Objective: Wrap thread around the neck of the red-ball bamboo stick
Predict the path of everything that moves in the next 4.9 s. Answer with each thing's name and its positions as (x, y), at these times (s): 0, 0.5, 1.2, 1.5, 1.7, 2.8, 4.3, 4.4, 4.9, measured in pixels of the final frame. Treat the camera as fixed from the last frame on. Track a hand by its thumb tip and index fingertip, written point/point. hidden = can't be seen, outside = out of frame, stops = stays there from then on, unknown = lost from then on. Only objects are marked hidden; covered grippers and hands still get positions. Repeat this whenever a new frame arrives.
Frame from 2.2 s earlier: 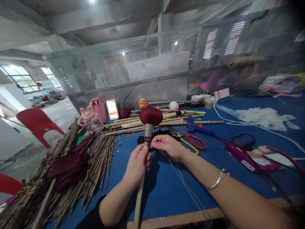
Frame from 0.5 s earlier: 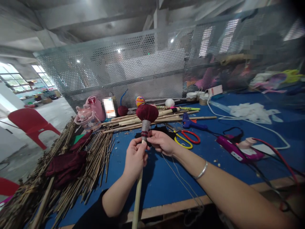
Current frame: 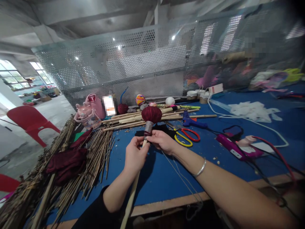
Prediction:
left hand: (150, 142)/(146, 140) (147, 140)/(142, 138) (147, 139)/(146, 141) (143, 136)/(142, 139) (143, 136)/(143, 140) (144, 136)/(143, 139) (143, 136)/(143, 143) (143, 136)/(142, 142) (145, 138)/(148, 147)

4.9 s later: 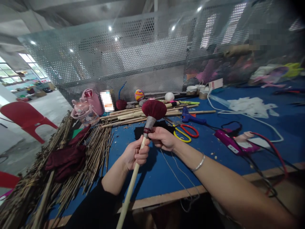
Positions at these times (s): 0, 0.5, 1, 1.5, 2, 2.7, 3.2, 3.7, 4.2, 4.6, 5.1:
bamboo stick with dark red ball head: (138, 164) (139, 162) (137, 164) (139, 164) (136, 155) (140, 153) (136, 153) (135, 154) (141, 160) (137, 161) (135, 161)
thin gray thread: (175, 166) (175, 164) (175, 165) (176, 168) (171, 159) (169, 161) (171, 159) (171, 161) (172, 164) (171, 162) (170, 158)
left hand: (144, 135)/(148, 143) (147, 135)/(143, 136) (146, 135)/(143, 135) (149, 137)/(146, 139) (144, 133)/(143, 136) (143, 133)/(148, 141) (144, 134)/(142, 136) (142, 132)/(140, 135) (147, 136)/(149, 139) (147, 137)/(144, 135) (145, 136)/(142, 133)
right hand: (149, 134)/(147, 135) (146, 134)/(147, 135) (147, 133)/(150, 135) (144, 134)/(147, 135) (149, 130)/(149, 135) (147, 133)/(144, 133) (145, 133)/(147, 135) (146, 132)/(148, 136) (146, 134)/(147, 135) (142, 133)/(144, 135) (147, 132)/(148, 137)

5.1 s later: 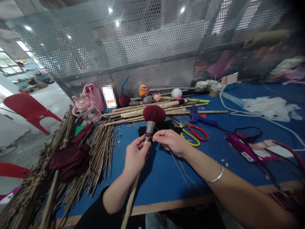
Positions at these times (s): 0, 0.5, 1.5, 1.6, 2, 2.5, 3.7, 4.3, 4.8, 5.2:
left hand: (151, 141)/(147, 135) (148, 138)/(149, 138) (150, 140)/(145, 140) (150, 140)/(145, 140) (154, 143)/(151, 143) (152, 141)/(147, 139) (148, 140)/(145, 139) (150, 141)/(147, 141) (147, 138)/(147, 143) (150, 140)/(157, 145)
right hand: (154, 137)/(154, 141) (152, 137)/(150, 135) (151, 137)/(153, 140) (151, 137)/(153, 138) (150, 138)/(153, 139) (154, 136)/(157, 138) (153, 137)/(157, 138) (152, 137)/(152, 138) stops

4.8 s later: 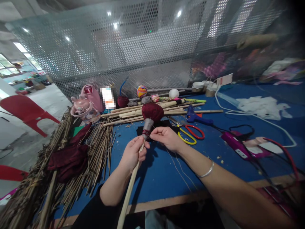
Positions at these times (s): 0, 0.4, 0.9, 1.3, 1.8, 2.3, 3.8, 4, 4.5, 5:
bamboo stick with dark red ball head: (137, 164) (142, 166) (138, 168) (136, 167) (137, 169) (144, 168) (140, 167) (136, 169) (125, 168) (126, 166)
thin gray thread: (177, 165) (179, 167) (179, 166) (178, 167) (178, 169) (183, 169) (177, 167) (178, 171) (183, 179) (190, 191)
left hand: (145, 136)/(146, 142) (149, 139)/(155, 143) (151, 143)/(146, 137) (149, 141)/(144, 136) (150, 141)/(150, 139) (143, 131)/(138, 135) (150, 140)/(152, 142) (147, 135)/(147, 142) (133, 129)/(135, 134) (130, 128)/(132, 135)

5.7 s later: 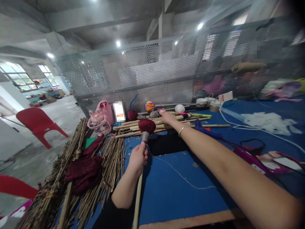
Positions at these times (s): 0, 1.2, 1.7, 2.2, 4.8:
thin gray thread: (186, 181) hidden (192, 173) (173, 195) (175, 198)
blue glue gun: (202, 128) (202, 128) (202, 128) (203, 130) (199, 123)

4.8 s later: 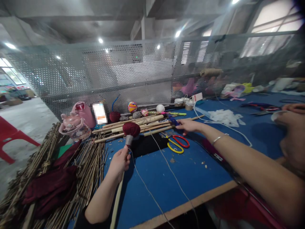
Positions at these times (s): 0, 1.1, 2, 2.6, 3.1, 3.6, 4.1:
bamboo stick with dark red ball head: (122, 174) (124, 174) (129, 180) (127, 180) (131, 175) (135, 179) (130, 178)
thin gray thread: (152, 197) (153, 197) (150, 188) (151, 184) (152, 179) (152, 186) (159, 180)
left hand: (130, 145)/(129, 152) (132, 146)/(130, 154) (138, 150)/(139, 157) (135, 147)/(135, 156) (133, 145)/(135, 149) (135, 148)/(144, 161) (139, 151)/(135, 151)
right hand: (176, 126)/(174, 125) (178, 126)/(180, 123) (141, 157)/(138, 156) (140, 151)/(143, 155) (140, 149)/(145, 154) (141, 151)/(138, 150) (141, 148)/(143, 151)

